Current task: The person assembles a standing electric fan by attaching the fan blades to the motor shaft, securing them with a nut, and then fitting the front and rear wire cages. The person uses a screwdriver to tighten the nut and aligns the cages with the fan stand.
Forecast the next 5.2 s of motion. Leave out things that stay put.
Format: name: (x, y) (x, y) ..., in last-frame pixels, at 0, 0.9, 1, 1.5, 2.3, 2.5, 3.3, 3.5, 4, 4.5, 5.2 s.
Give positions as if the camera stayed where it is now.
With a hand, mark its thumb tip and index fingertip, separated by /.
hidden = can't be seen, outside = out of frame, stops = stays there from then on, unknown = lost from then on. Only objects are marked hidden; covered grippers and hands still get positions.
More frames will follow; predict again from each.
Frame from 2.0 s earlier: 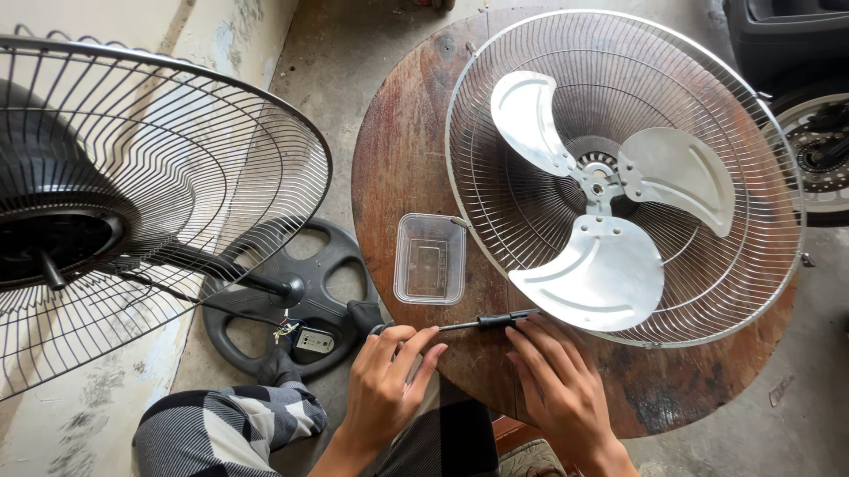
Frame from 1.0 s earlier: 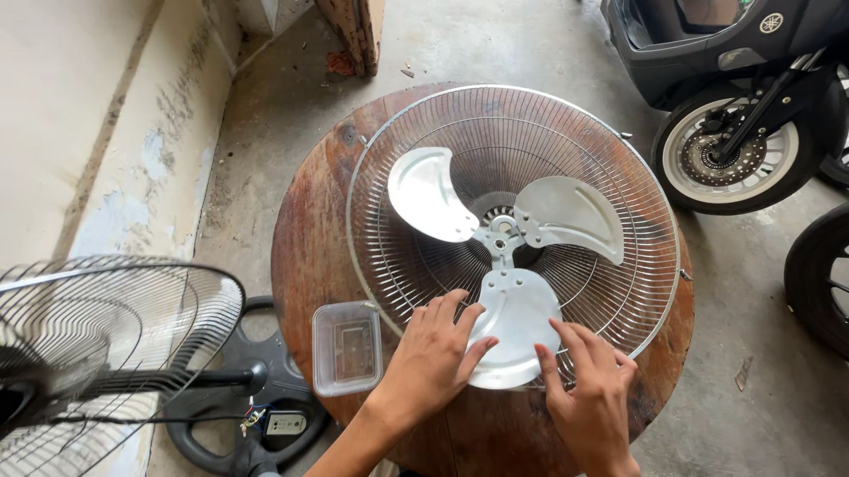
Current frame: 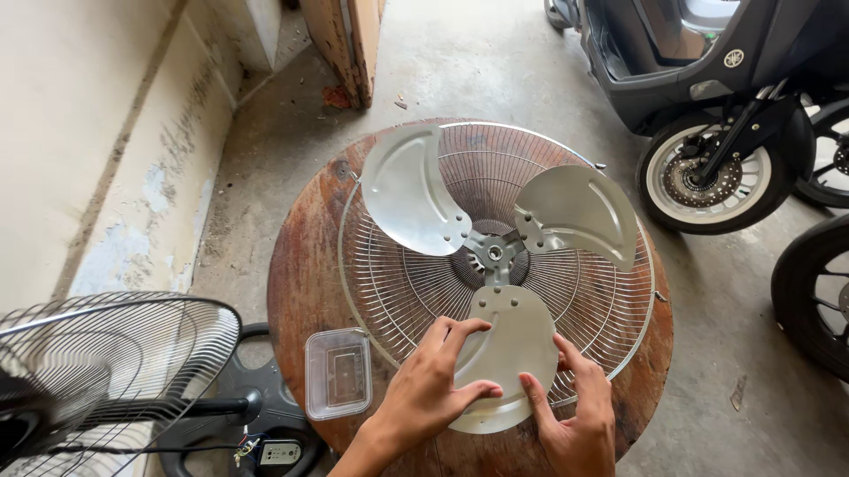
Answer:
three-blade metal fan propeller: (495, 252) (376, 358) (359, 368) (269, 425) outside outside outside outside outside outside outside
left hand: (502, 393)/(484, 324) outside outside outside outside outside outside outside outside outside outside
right hand: (527, 378)/(561, 336) outside/(419, 445) outside/(406, 457) outside outside outside outside outside outside outside outside

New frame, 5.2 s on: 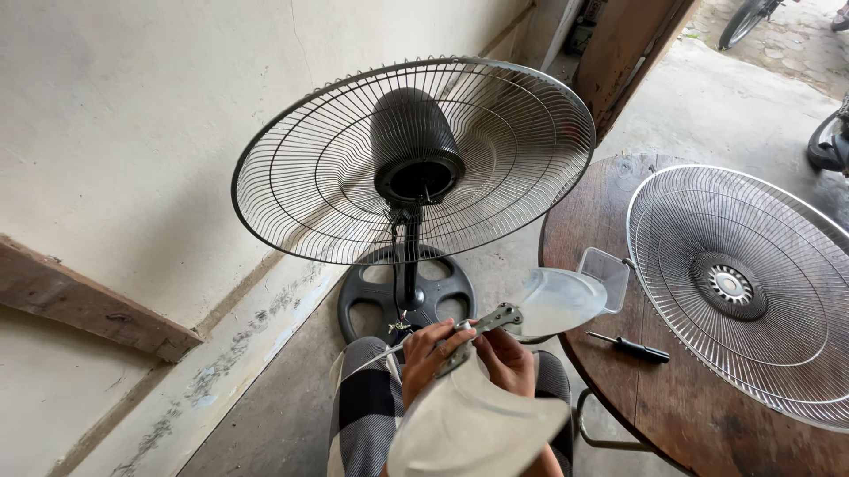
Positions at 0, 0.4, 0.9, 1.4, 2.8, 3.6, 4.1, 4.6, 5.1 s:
three-blade metal fan propeller: (471, 329) (450, 290) (442, 247) (437, 217) (427, 202) (426, 199) (421, 190) (427, 200) (418, 191)
left hand: (474, 357)/(471, 328) (439, 306)/(442, 290) (438, 263)/(439, 248) (432, 231)/(425, 210) (428, 211)/(427, 194) (425, 217)/(418, 204) (411, 225)/(400, 213) (406, 232)/(401, 227) (387, 223)/(384, 217)
right hand: (480, 340)/(474, 325) (458, 304)/(455, 292) (452, 259)/(451, 249) (450, 228)/(450, 219) (440, 216)/(439, 205) (454, 213)/(456, 203) (451, 207)/(452, 171) (445, 243)/(458, 202) (465, 228)/(470, 212)

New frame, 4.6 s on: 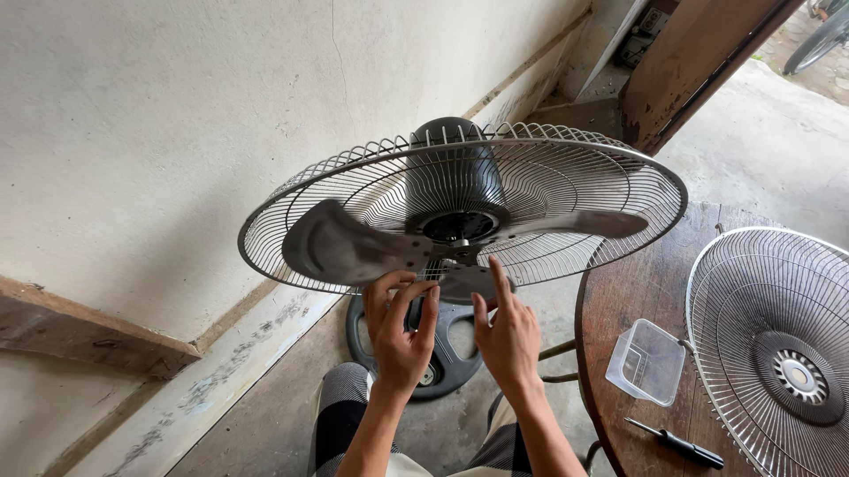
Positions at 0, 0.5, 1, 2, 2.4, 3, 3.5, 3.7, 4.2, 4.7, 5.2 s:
left hand: (437, 294)/(432, 287) (420, 293)/(417, 286) (397, 180)/(358, 129) (393, 82)/(367, 123) (383, 49)/(372, 95) (397, 92)/(384, 106) (406, 138)/(374, 119) (408, 144)/(365, 105) (407, 217)/(380, 202) (433, 305)/(421, 301) (444, 306)/(434, 294)
right hand: (476, 297)/(498, 254) (505, 295)/(513, 278) (611, 171)/(629, 133) (603, 80)/(590, 92) (590, 53)/(575, 74) (607, 84)/(595, 91) (613, 114)/(604, 105) (615, 126)/(617, 108) (632, 187)/(654, 163) (581, 221)/(600, 189) (574, 222)/(628, 193)

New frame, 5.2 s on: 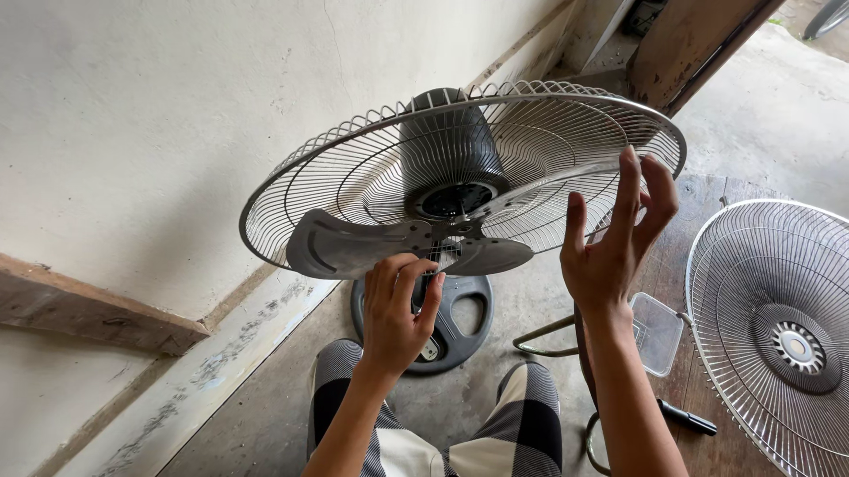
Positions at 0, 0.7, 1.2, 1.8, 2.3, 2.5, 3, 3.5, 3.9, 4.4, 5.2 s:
left hand: (441, 278)/(431, 267) (453, 287)/(443, 277) (461, 275)/(450, 239) (461, 268)/(451, 227) (460, 263)/(454, 223) (453, 265)/(449, 239) (377, 250)/(400, 260) (414, 265)/(431, 274) (425, 270)/(434, 276) (431, 264)/(427, 244) (434, 267)/(434, 253)
right hand: (571, 193)/(624, 161) (536, 253)/(602, 230) (495, 272)/(507, 239) (477, 260)/(480, 231) (474, 252)/(481, 226) (486, 248)/(490, 227) (526, 215)/(536, 186) (516, 256)/(549, 221) (474, 282)/(497, 244) (491, 261)/(496, 219) (470, 284)/(501, 240)

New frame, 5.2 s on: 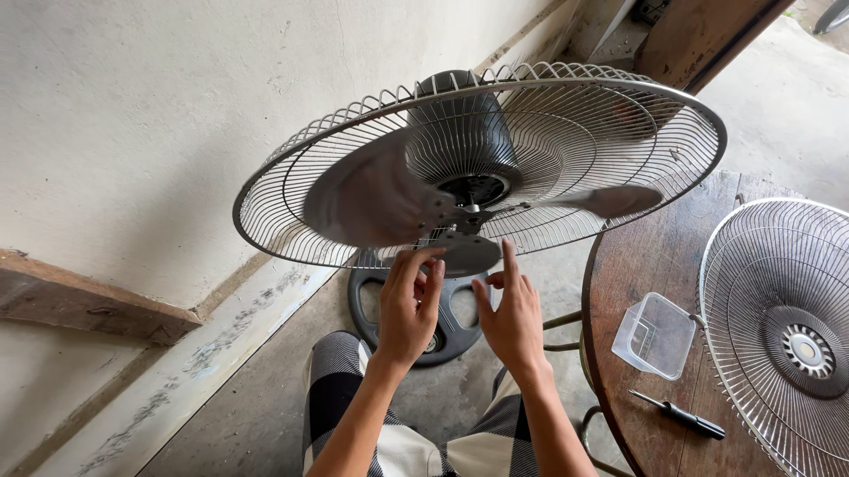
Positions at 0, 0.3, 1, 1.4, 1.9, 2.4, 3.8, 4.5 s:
left hand: (441, 267)/(441, 252) (440, 265)/(442, 244) (441, 266)/(441, 248) (439, 266)/(439, 250) (441, 266)/(439, 246) (441, 268)/(439, 248) (430, 241)/(432, 236) (465, 230)/(457, 215)
right hand: (477, 284)/(511, 239) (479, 271)/(498, 229) (472, 275)/(504, 225) (472, 273)/(481, 234) (504, 266)/(536, 219) (484, 278)/(499, 244) (567, 237)/(565, 226) (493, 230)/(493, 215)

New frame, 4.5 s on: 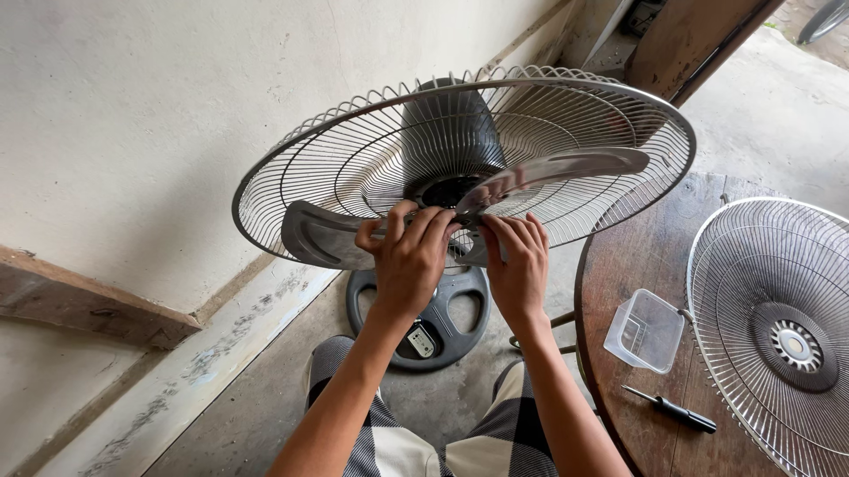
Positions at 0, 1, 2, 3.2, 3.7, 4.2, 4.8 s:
silver front wire fan cage: (791, 342) (791, 342) (791, 342) (798, 351) (795, 353) outside outside
left hand: (456, 226)/(449, 211) (458, 227)/(452, 209) (593, 327)/(596, 308) (745, 442)/(775, 430) (740, 427)/(759, 428) (805, 437)/(811, 434) outside
right hand: (485, 226)/(484, 212) (485, 227)/(486, 213) (618, 331)/(632, 308) outside outside outside outside

